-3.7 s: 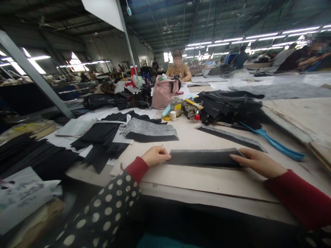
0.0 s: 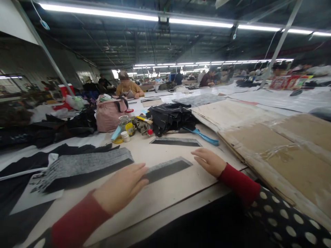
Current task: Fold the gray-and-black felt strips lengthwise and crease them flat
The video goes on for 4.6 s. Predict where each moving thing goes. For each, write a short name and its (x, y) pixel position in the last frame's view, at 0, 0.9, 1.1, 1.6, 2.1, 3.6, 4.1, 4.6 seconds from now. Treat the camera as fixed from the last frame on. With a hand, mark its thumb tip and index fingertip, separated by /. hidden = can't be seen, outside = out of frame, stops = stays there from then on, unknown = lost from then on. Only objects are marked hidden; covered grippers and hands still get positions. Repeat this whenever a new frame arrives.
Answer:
gray-and-black felt strip: (161, 170) (151, 173) (151, 174) (149, 174) (149, 174) (146, 171) (145, 172) (148, 170)
left hand: (148, 182)/(151, 172) (181, 168)/(186, 164) (181, 168)/(186, 163) (180, 168)/(184, 162) (180, 168)/(183, 163) (178, 164)/(176, 154) (173, 161)/(175, 160) (173, 161)/(175, 161)
right hand: (195, 159)/(190, 155) (189, 162)/(186, 161) (190, 163)/(186, 161) (189, 162)/(183, 161) (189, 165)/(183, 163) (185, 158)/(185, 162) (182, 159)/(180, 159) (184, 159)/(179, 160)

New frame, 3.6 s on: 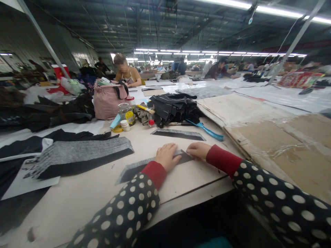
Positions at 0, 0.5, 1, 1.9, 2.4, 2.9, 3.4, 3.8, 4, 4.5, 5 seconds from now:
gray-and-black felt strip: (147, 163) (146, 163) (149, 162) (171, 161) (175, 159) (177, 158) (170, 158) (168, 160) (164, 160) (160, 161) (165, 162)
left hand: (180, 157)/(178, 147) (175, 154)/(177, 152) (175, 154)/(178, 154) (166, 157)/(171, 158) (167, 155)/(171, 152) (173, 154)/(177, 154) (161, 155)/(167, 152) (160, 156)/(167, 156) (156, 156)/(161, 153) (151, 158)/(157, 157) (153, 161)/(155, 151)
right hand: (188, 151)/(188, 155) (185, 152)/(182, 152) (187, 153)/(181, 153) (177, 157)/(175, 158) (185, 154)/(185, 154) (185, 155)/(179, 155) (177, 154)/(177, 153) (173, 157)/(172, 158) (169, 157)/(171, 157) (166, 159)/(162, 160) (174, 166)/(171, 159)

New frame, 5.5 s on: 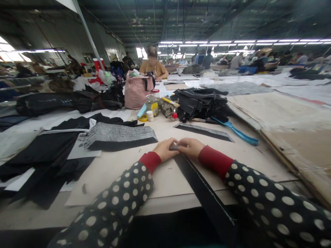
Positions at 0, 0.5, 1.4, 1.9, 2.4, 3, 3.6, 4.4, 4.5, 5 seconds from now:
gray-and-black felt strip: (202, 189) (199, 186) (202, 188) (201, 187) (201, 188) (208, 172) (185, 157) (201, 171) (201, 170) (189, 147)
left hand: (178, 153)/(178, 144) (168, 149)/(171, 149) (174, 151)/(179, 145) (175, 152)/(179, 150) (177, 152)/(180, 153) (177, 152)/(180, 148) (177, 145)/(183, 146) (179, 147)/(182, 146) (180, 148)/(181, 148) (166, 133)/(167, 134)
right hand: (180, 148)/(178, 146) (179, 150)/(175, 148) (180, 148)/(176, 148) (185, 148)/(180, 148) (185, 151)/(183, 154) (191, 151)/(187, 151) (189, 152)/(182, 150) (186, 154)/(187, 152) (185, 153)/(186, 151) (197, 145)/(194, 148)

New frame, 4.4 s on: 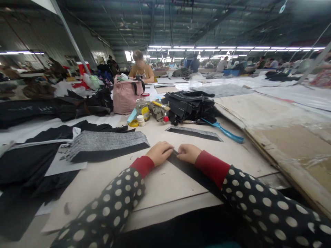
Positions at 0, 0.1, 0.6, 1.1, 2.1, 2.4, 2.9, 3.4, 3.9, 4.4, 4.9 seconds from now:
gray-and-black felt strip: (194, 173) (194, 172) (181, 150) (180, 97) hidden hidden hidden hidden hidden hidden hidden
gray-and-black felt strip: (193, 133) (193, 133) (193, 133) (193, 133) (176, 170) (160, 175) (160, 175) (160, 175) (160, 175) (160, 175) (181, 166)
gray-and-black felt strip: hidden hidden (106, 142) (106, 142) (106, 144) (103, 144) (36, 157) hidden (166, 171) (182, 175) (182, 174)
left hand: (171, 151)/(174, 149) (172, 151)/(173, 151) (157, 137)/(159, 138) (156, 140)/(158, 138) (140, 147)/(143, 148) (139, 146)/(142, 148) unknown
right hand: (179, 157)/(180, 155) (178, 156)/(179, 154) (188, 148)/(186, 150) (185, 103)/(187, 104) (166, 174)/(167, 177) (144, 155)/(142, 154) (137, 152)/(142, 152) (133, 136)/(131, 148) (185, 157)/(185, 158) (207, 161)/(208, 164) (205, 162)/(207, 164)

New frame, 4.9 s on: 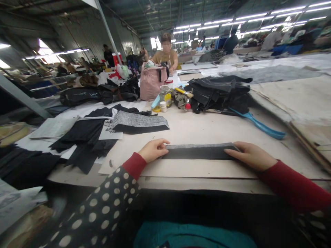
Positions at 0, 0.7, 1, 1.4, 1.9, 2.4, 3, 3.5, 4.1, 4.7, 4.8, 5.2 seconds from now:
gray-and-black felt strip: (200, 153) (198, 152) (199, 152) (199, 151) (185, 146) (191, 146) (189, 146) (190, 145) (191, 148) (230, 149) (230, 148) (226, 146)
left hand: (168, 152)/(170, 145) (168, 151)/(171, 145) (169, 151)/(174, 148) (165, 151)/(170, 153) (231, 154)/(230, 157) (228, 154)/(236, 155) (229, 153)/(235, 154) (228, 153)/(236, 152) (232, 157)/(234, 156) (229, 154)/(227, 144) (227, 153)/(226, 140) (225, 149)/(222, 143)
right hand: (225, 151)/(227, 154) (225, 151)/(232, 154) (226, 151)/(228, 146) (236, 157)/(229, 154) (235, 157)/(231, 151) (237, 150)/(237, 154) (241, 155)/(232, 152) (241, 159)/(232, 155) (246, 165)/(239, 164) (245, 157)/(237, 157) (238, 152)/(236, 155) (227, 145)/(228, 147)

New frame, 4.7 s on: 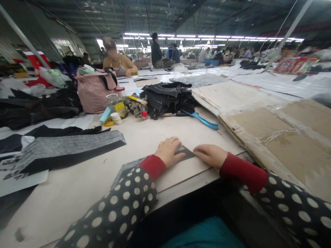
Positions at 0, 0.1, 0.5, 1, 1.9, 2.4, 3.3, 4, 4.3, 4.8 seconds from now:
gray-and-black felt strip: (182, 153) (182, 152) (181, 151) (181, 150) (175, 152) (171, 153) (159, 157) (149, 159) (155, 157) (175, 186)
left hand: (185, 155)/(183, 145) (184, 154)/(181, 142) (181, 152)/(179, 146) (179, 146)/(181, 144) (171, 148)/(176, 146) (166, 150)/(171, 149) (151, 153)/(159, 152) (139, 157)/(148, 155) (133, 160)/(138, 146) (153, 150)/(156, 138)
right hand: (197, 154)/(193, 154) (192, 150)/(191, 153) (183, 147)/(184, 148) (187, 142)/(185, 143) (183, 149)/(186, 148) (182, 149)/(174, 149) (166, 154)/(165, 155) (155, 156)/(153, 157) (162, 161)/(160, 156) (160, 147)/(157, 142)

